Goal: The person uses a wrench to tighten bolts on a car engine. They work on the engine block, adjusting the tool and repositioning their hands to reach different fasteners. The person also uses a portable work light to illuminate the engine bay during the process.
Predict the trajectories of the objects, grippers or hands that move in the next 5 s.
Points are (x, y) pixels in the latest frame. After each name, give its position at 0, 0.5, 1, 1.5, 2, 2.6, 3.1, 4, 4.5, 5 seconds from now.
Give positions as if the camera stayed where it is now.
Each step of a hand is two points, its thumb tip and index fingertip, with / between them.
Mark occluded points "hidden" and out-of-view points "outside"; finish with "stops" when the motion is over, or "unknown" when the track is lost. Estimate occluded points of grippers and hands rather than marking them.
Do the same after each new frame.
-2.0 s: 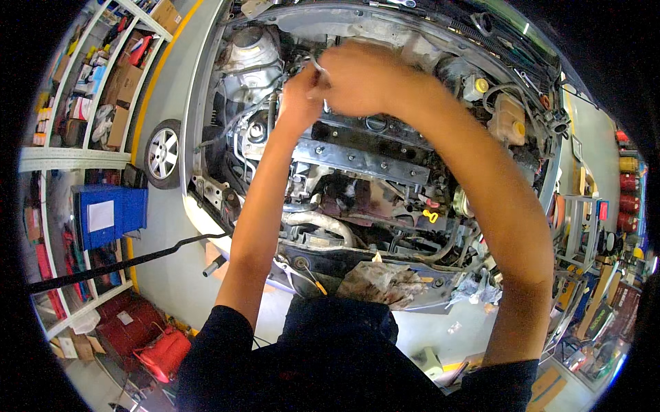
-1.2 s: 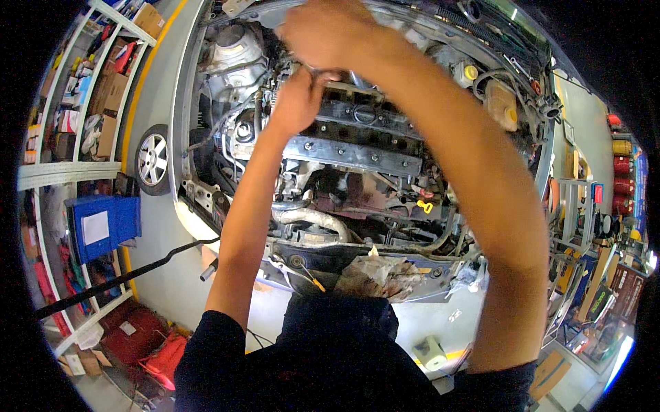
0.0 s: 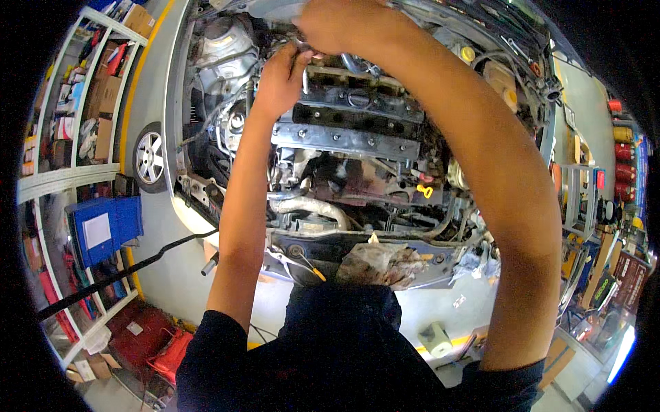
ratchet wrench with black grip and socket extension: (302, 44) (263, 41) (268, 32) (334, 33) (306, 66) (287, 98) (267, 101) (261, 145) (287, 98) (303, 155)
left hand: (309, 57)/(308, 52) (286, 51)/(276, 65) (311, 74)/(311, 70) (318, 60)/(306, 62) (297, 102)/(286, 102) (292, 127)/(290, 124) (282, 112)/(276, 101) (277, 124)/(274, 111) (290, 105)/(292, 94) (291, 129)/(297, 113)
right hand: (281, 57)/(309, 47) (294, 52)/(301, 31) (277, 39)/(284, 22) (334, 11)/(335, 28) (302, 44)/(306, 62) (287, 76)/(293, 40) (278, 115)/(301, 89) (243, 162)/(260, 146) (294, 124)/(303, 115) (278, 125)/(286, 82)

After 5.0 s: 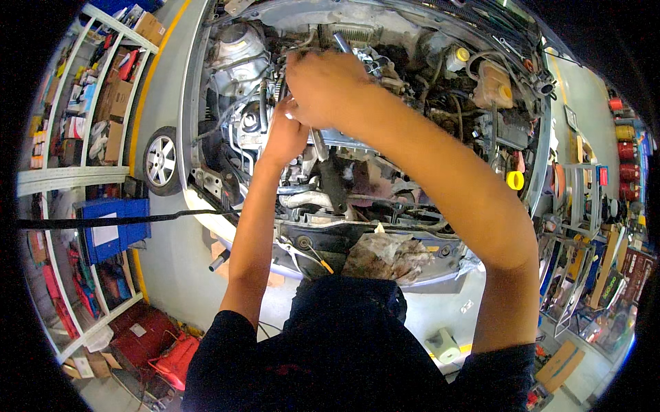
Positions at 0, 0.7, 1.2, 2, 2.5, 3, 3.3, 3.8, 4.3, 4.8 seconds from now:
ratchet wrench with black grip and socket extension: (317, 139) (301, 111) (293, 108) (421, 105) (420, 117) (416, 126) (414, 125) (429, 137) (449, 122) (450, 129)
left hand: (306, 118)/(312, 104) (305, 107)/(302, 102) (306, 115)/(298, 115) (419, 123)/(400, 122) (423, 129)/(405, 129) (434, 136)/(427, 122) (442, 133)/(439, 129) (431, 143)/(433, 124) (439, 130)/(436, 121) (443, 136)/(443, 126)
right hand: (296, 107)/(304, 72) (305, 110)/(308, 97) (309, 112)/(310, 97) (433, 125)/(437, 105) (438, 136)/(440, 120) (426, 124)/(438, 108) (417, 118)/(425, 116) (436, 148)/(432, 144) (455, 123)/(469, 128) (450, 109)/(461, 103)

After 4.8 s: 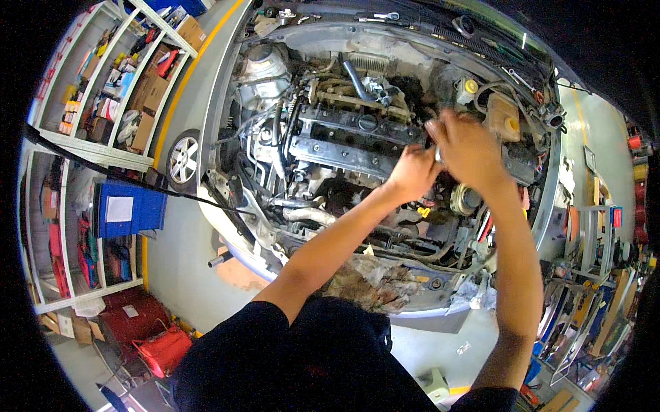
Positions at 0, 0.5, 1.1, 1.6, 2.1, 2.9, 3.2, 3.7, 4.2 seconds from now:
ratchet wrench with black grip and socket extension: (438, 153) (439, 160) (432, 138) (429, 142) (427, 149) (437, 97) (440, 91) (434, 93) (436, 105)
left hand: (436, 161)/(437, 152) (428, 163)/(428, 147) (423, 153)/(418, 151) (426, 158)/(417, 152) (424, 165)/(418, 157) (431, 110)/(420, 105) (434, 103)/(424, 100) (430, 106)/(422, 99) (444, 116)/(442, 105)
right hand: (431, 130)/(446, 126) (437, 164)/(456, 154) (435, 159)/(445, 155) (440, 155)/(445, 149) (440, 153)/(436, 142) (441, 113)/(455, 103) (441, 103)/(455, 97) (434, 111)/(454, 104) (436, 80)/(451, 87)

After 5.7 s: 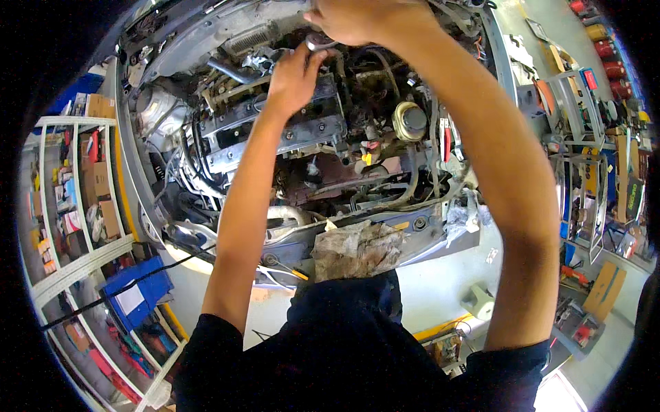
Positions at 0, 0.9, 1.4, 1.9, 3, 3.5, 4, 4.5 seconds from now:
ratchet wrench with black grip and socket extension: (320, 41) (264, 37) (306, 40) (297, 53) (319, 39) (277, 42) (176, 136) (176, 151)
left hand: (321, 58)/(315, 53) (315, 68)/(309, 53) (316, 56)/(308, 54) (260, 155)/(257, 146) (255, 287)/(252, 282) (251, 302)/(247, 296) (257, 339)/(252, 335) (240, 295)/(235, 287)
right hand: (283, 36)/(315, 37) (247, 57)/(287, 53) (318, 38)/(298, 21) (310, 51)/(313, 44) (317, 41)/(339, 27) (268, 49)/(281, 18) (171, 149)/(174, 120) (178, 166)/(173, 142)

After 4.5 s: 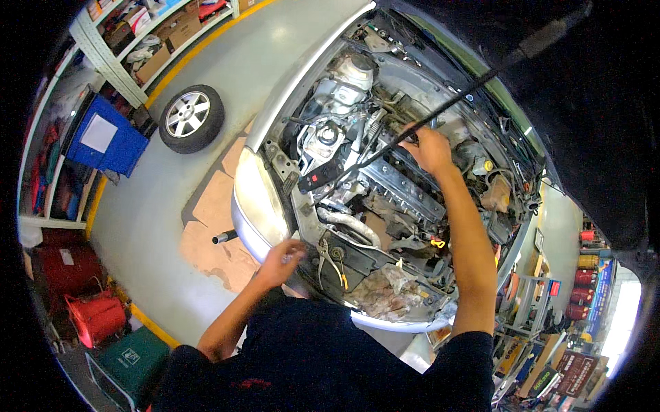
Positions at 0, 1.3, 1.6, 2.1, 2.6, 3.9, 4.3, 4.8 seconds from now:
ratchet wrench with black grip and socket extension: (410, 138) (411, 132) (410, 138) (408, 142) (395, 125) (410, 134) (385, 129) (394, 136)
left hand: (300, 255)/(301, 244) (408, 145)/(404, 140) (410, 147)/(409, 141) (408, 142)/(406, 137) (408, 150)/(405, 142) (403, 137)/(400, 128) (404, 140)/(406, 136) (414, 146)/(415, 141)
right hand: (402, 144)/(411, 131) (410, 118)/(425, 127) (405, 122)/(419, 131) (408, 132)/(414, 136) (398, 119)/(407, 124) (425, 135)/(430, 123) (411, 129)/(418, 123) (406, 127)/(408, 132)

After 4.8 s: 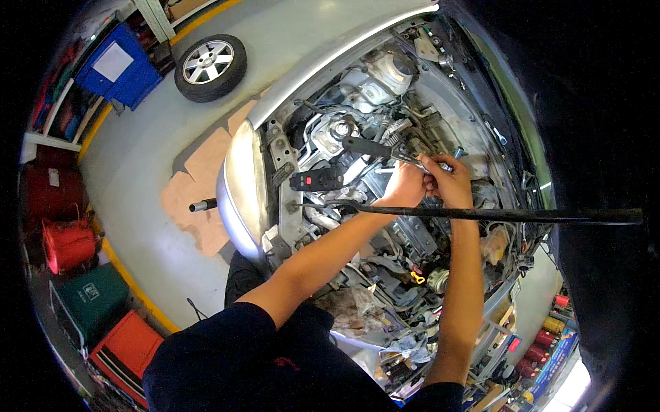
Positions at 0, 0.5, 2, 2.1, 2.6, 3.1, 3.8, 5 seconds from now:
ratchet wrench with black grip and socket extension: (410, 161) (412, 158) (428, 166) (425, 168) (421, 164) (457, 145) (440, 141) (400, 134)
left hand: (428, 177)/(431, 172) (425, 180)/(429, 170) (343, 251)/(349, 232) (342, 250)/(348, 232) (342, 251)/(347, 234) (336, 246)/(341, 229) (353, 235)/(360, 219) (420, 144)/(423, 136)
right hand: (428, 158)/(428, 163) (432, 158)/(428, 157) (418, 162)/(436, 162) (415, 169)/(432, 168) (414, 163)/(425, 163) (449, 141)/(458, 142) (434, 145)/(443, 137) (411, 126)/(411, 139)

